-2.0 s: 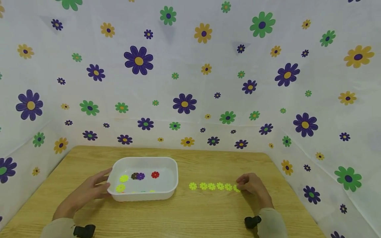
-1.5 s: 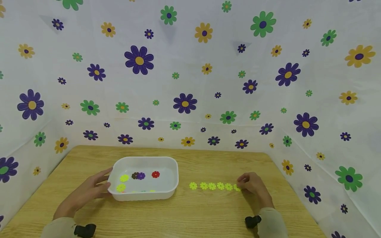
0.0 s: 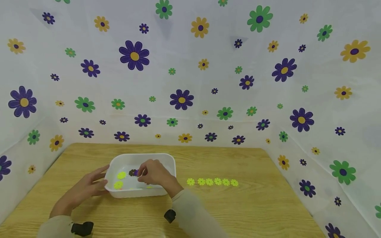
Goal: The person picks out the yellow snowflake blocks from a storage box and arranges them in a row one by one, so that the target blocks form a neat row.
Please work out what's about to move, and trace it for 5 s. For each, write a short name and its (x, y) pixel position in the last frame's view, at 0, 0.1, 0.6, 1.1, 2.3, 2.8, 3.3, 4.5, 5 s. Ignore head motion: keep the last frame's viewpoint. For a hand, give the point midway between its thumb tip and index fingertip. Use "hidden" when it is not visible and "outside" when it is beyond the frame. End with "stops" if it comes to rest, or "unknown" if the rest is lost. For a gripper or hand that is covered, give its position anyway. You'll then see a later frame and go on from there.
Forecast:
yellow snowflake block: (118, 185) (118, 185) (118, 185) (118, 185) (138, 173) (154, 170) (175, 168) (223, 175) (237, 178)
right hand: (141, 178) (137, 179) (126, 184) (121, 183) (142, 168) (157, 165) (178, 163) (225, 171) (239, 174)

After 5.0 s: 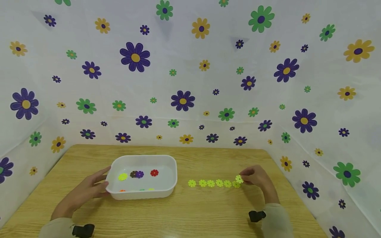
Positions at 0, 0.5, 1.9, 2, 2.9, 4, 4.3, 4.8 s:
yellow snowflake block: (239, 179) (245, 182) stops
yellow snowflake block: hidden hidden hidden hidden (132, 190) (124, 180) stops
right hand: (241, 175) (247, 178) (219, 169) (205, 170) (139, 187) (127, 178) (132, 181) (136, 182)

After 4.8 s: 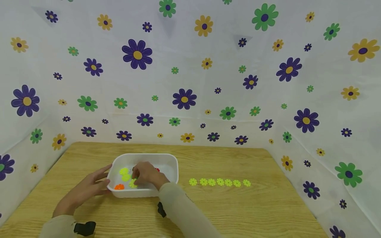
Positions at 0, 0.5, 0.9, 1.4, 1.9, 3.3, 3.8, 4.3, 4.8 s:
yellow snowflake block: (133, 184) (145, 169) (160, 165) (175, 167) (196, 168) (247, 182) (254, 185) stops
right hand: (137, 180) (149, 165) (163, 161) (178, 162) (197, 162) (248, 177) (256, 179) stops

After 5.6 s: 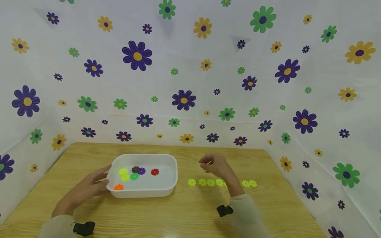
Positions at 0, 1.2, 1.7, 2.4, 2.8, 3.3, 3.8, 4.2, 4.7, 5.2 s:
yellow snowflake block: (125, 178) (125, 178) (125, 178) (125, 179) (126, 176) (133, 173) (151, 170) (170, 169) (201, 168) (229, 170)
right hand: (201, 163) (136, 174) (128, 175) (128, 176) (131, 175) (138, 169) (154, 166) (173, 165) (203, 164) (230, 166)

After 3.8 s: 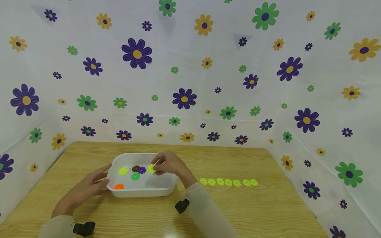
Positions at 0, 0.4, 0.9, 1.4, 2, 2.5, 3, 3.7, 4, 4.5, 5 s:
yellow snowflake block: (152, 169) (171, 168) (202, 168) (230, 169) (253, 175) (262, 181) stops
right hand: (155, 166) (174, 164) (204, 164) (231, 165) (255, 171) (264, 177) stops

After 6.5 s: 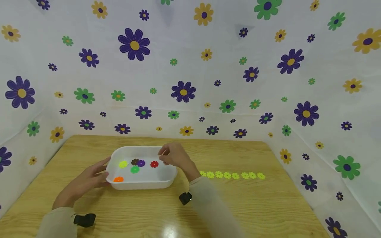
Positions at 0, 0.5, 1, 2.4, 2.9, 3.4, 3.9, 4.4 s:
yellow snowflake block: (123, 164) (123, 164) (122, 164) (132, 162) (153, 161) (176, 161) (214, 164) (256, 172)
right hand: (162, 156) (137, 159) (128, 160) (136, 158) (156, 157) (179, 157) (216, 160) (257, 168)

